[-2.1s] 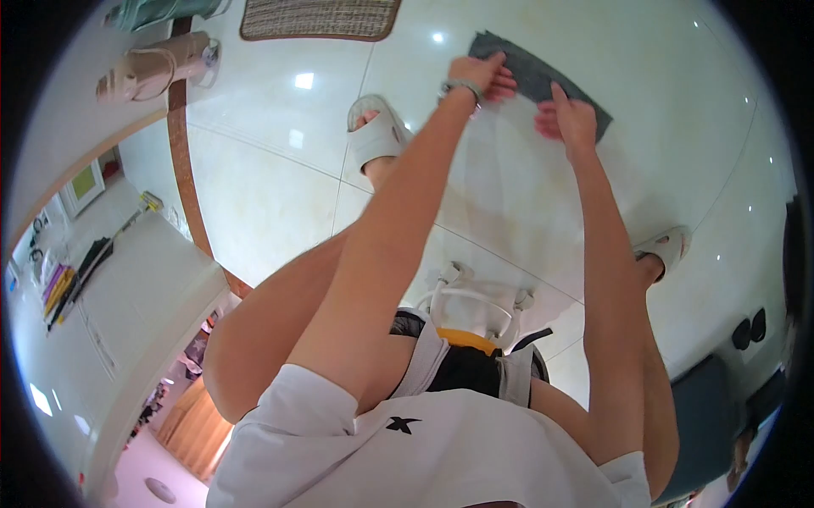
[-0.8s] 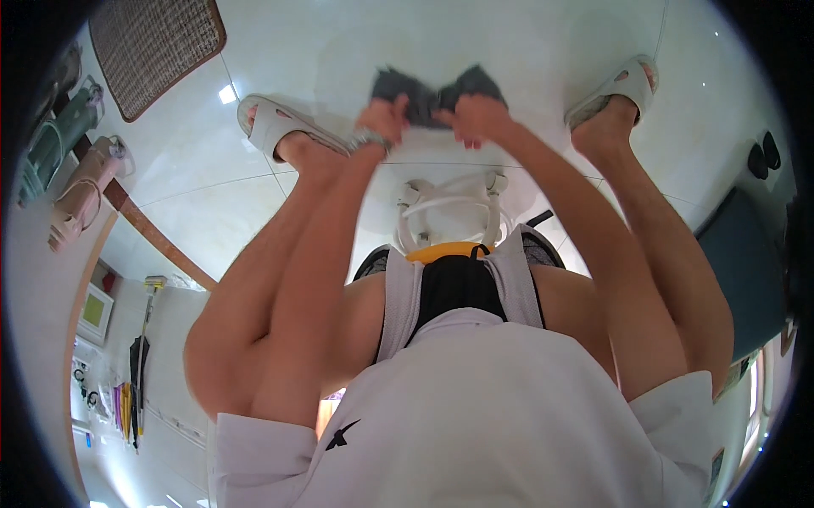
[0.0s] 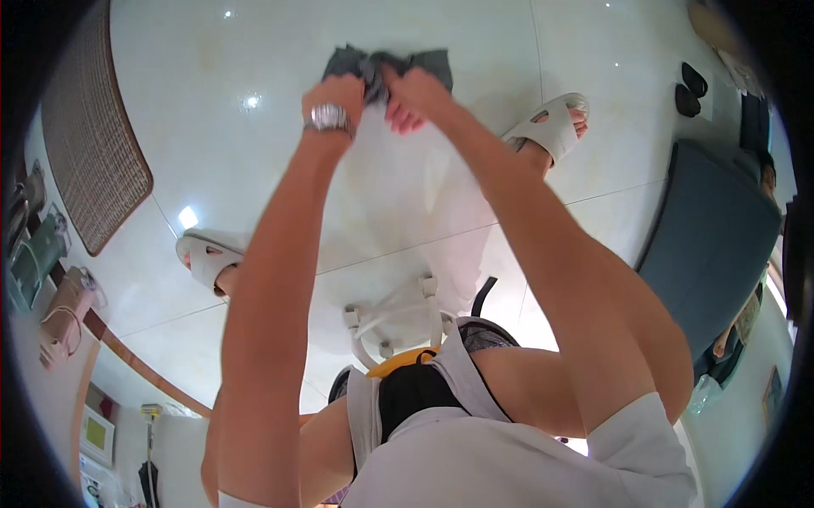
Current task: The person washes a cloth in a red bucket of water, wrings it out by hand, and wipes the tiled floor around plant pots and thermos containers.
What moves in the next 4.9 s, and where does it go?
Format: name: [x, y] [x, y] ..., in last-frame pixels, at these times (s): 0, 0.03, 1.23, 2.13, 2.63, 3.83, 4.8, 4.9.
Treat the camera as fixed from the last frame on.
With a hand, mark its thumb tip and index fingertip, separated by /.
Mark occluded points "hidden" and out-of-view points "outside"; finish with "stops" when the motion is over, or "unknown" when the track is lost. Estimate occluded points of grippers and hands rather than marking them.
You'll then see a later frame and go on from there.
dark gray cloth: [388, 71] [387, 84] [412, 188] [391, 203] hidden hidden hidden hidden
left hand: [364, 82]/[348, 94] [359, 98]/[348, 108] [394, 204]/[384, 226] [392, 207]/[376, 207] unknown
right hand: [382, 67]/[391, 117] [380, 82]/[391, 131] [407, 179]/[423, 216] [394, 193]/[408, 175] unknown

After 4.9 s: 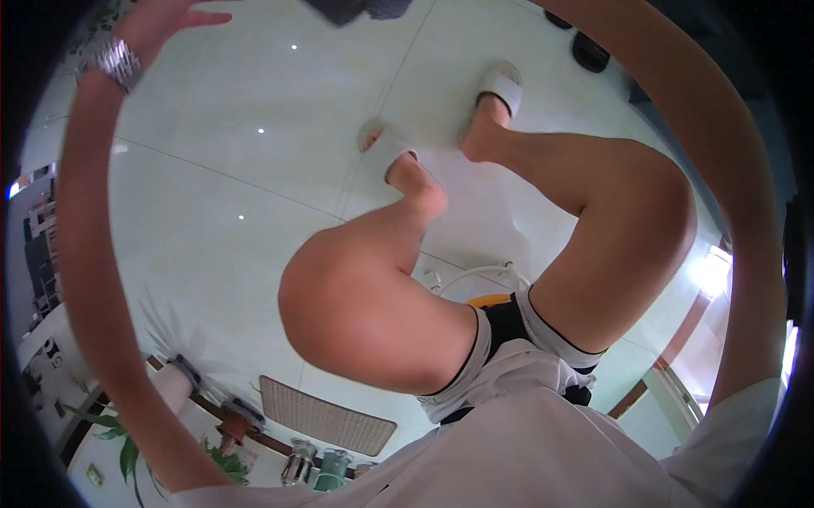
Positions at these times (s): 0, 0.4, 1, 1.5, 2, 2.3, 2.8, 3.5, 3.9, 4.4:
dark gray cloth: [356, 9] outside outside outside outside outside outside outside outside outside
left hand: outside [302, 220]/[305, 220] [317, 162]/[326, 164] [267, 163]/[276, 168] [270, 156]/[280, 163] [283, 134]/[293, 141] [223, 135]/[231, 144] outside outside outside

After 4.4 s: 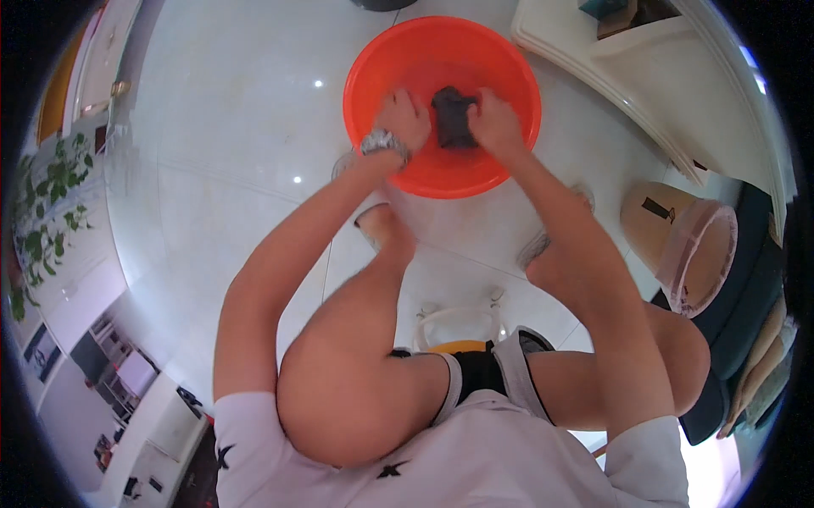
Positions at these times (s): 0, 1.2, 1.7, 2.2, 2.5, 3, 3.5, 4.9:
dark gray cloth: [454, 118] [440, 115] [453, 107] [440, 119] [453, 95] [450, 100] [440, 105] [446, 74]
left hand: [425, 101]/[403, 91] [433, 104]/[429, 86] [459, 81]/[450, 88] [434, 95]/[419, 94] [433, 87]/[422, 98] [438, 87]/[429, 87] [427, 107]/[416, 96] [410, 66]/[406, 84]
right hand: [473, 107]/[480, 96] [447, 106]/[450, 95] [473, 89]/[464, 76] [448, 91]/[448, 82] [469, 84]/[464, 67] [465, 88]/[462, 79] [459, 114]/[461, 97] [481, 81]/[487, 76]

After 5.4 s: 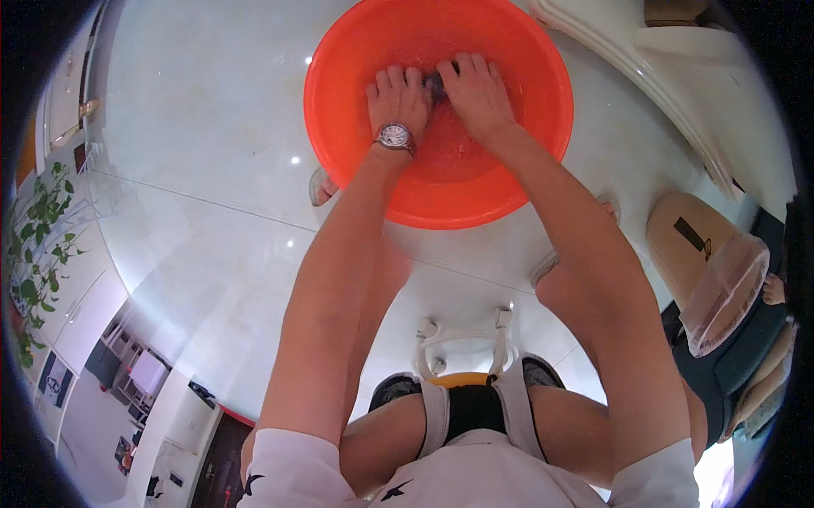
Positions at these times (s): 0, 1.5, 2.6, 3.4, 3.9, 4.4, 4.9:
left hand: [427, 84]/[411, 77] [396, 87]/[381, 74] [417, 106]/[402, 105] [415, 95]/[413, 98] [430, 69]/[415, 73] [437, 92]/[417, 71] [411, 73]/[397, 76]
right hand: [451, 81]/[451, 62] [471, 75]/[463, 66] [468, 75]/[461, 63] [455, 91]/[446, 67] [448, 78]/[448, 64] [447, 76]/[441, 53] [454, 63]/[471, 65]

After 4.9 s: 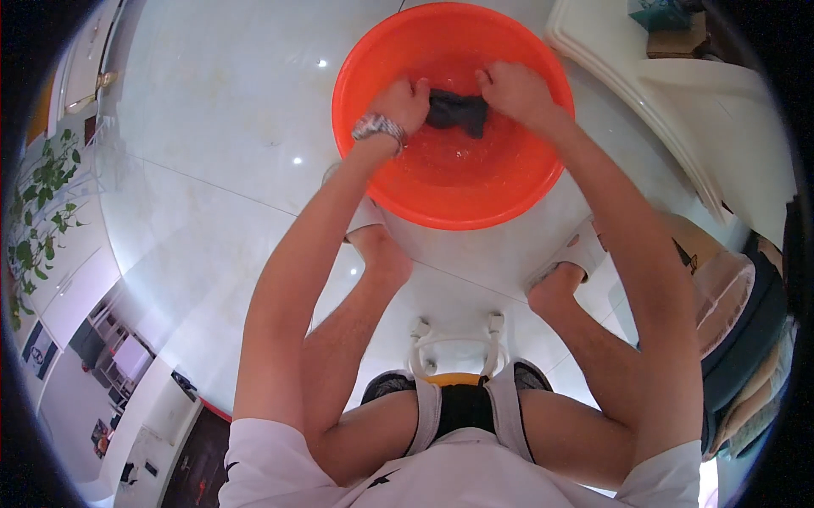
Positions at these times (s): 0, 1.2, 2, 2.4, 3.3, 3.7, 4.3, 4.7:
dark gray cloth: [455, 112] [491, 133] [446, 130] [472, 131] [464, 107] [448, 118] [459, 106] [539, 181]
left hand: [431, 87]/[417, 87] [462, 123]/[484, 89] [467, 153]/[463, 155] [470, 118]/[469, 101] [476, 118]/[465, 129] [440, 75]/[453, 90] [454, 80]/[454, 84] [562, 127]/[556, 140]
right hand: [474, 82]/[488, 85] [472, 136]/[475, 123] [463, 134]/[457, 123] [475, 139]/[479, 134] [469, 106]/[470, 96] [448, 103]/[449, 90] [477, 115]/[472, 97] [576, 209]/[585, 150]

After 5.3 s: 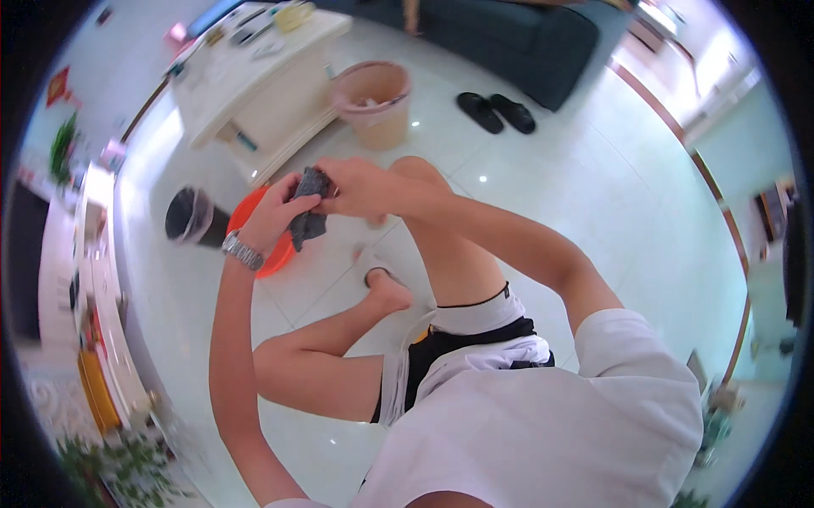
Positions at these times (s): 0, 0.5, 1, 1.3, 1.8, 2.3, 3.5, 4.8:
dark gray cloth: [309, 206] [438, 172] [572, 192] [627, 252] [659, 308] [691, 372] [677, 395] [670, 312]
left hand: [315, 195]/[316, 185] [451, 183]/[442, 169] [582, 176]/[579, 178] [637, 233]/[631, 229] [676, 307]/[670, 299] [701, 361]/[698, 358] [690, 390]/[682, 391] [680, 323]/[677, 317]
right hand: [320, 208]/[319, 186] [463, 184]/[466, 170] [573, 220]/[580, 214] [636, 245]/[627, 257] [666, 314]/[657, 314] [695, 379]/[690, 376] [684, 411]/[682, 405] [609, 471]/[598, 473]

